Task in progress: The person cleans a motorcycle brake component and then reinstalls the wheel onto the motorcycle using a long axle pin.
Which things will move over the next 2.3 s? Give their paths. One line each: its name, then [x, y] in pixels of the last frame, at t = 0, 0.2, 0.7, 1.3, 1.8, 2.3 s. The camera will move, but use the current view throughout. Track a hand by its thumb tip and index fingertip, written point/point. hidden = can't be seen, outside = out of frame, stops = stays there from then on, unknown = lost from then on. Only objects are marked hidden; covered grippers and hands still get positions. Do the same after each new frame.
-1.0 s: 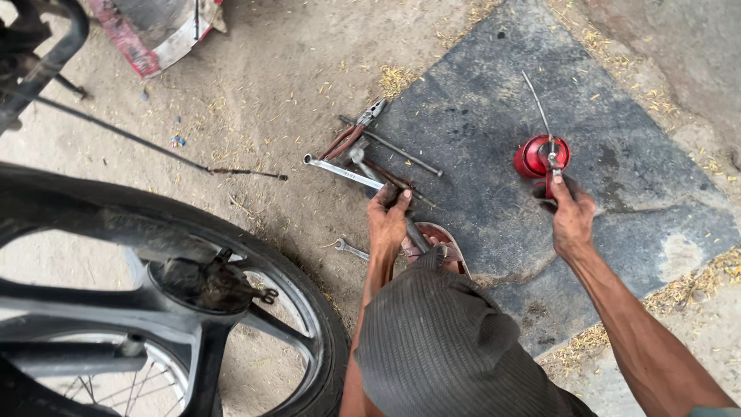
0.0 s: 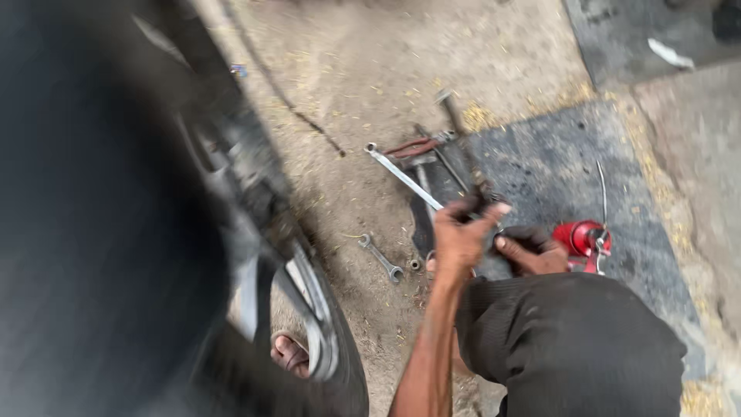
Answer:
long metal axle pin: [472, 166] [461, 132] [286, 212] outside [16, 321] [38, 313]
left hand: [496, 204]/[485, 200] [476, 160]/[472, 154] [338, 251]/[328, 214] outside [12, 312]/[19, 307] [27, 305]/[51, 299]
right hand: [501, 236]/[500, 233] [505, 202]/[504, 201] [448, 250]/[455, 247] [320, 277]/[313, 253] [332, 217]/[326, 199] [327, 230]/[324, 209]

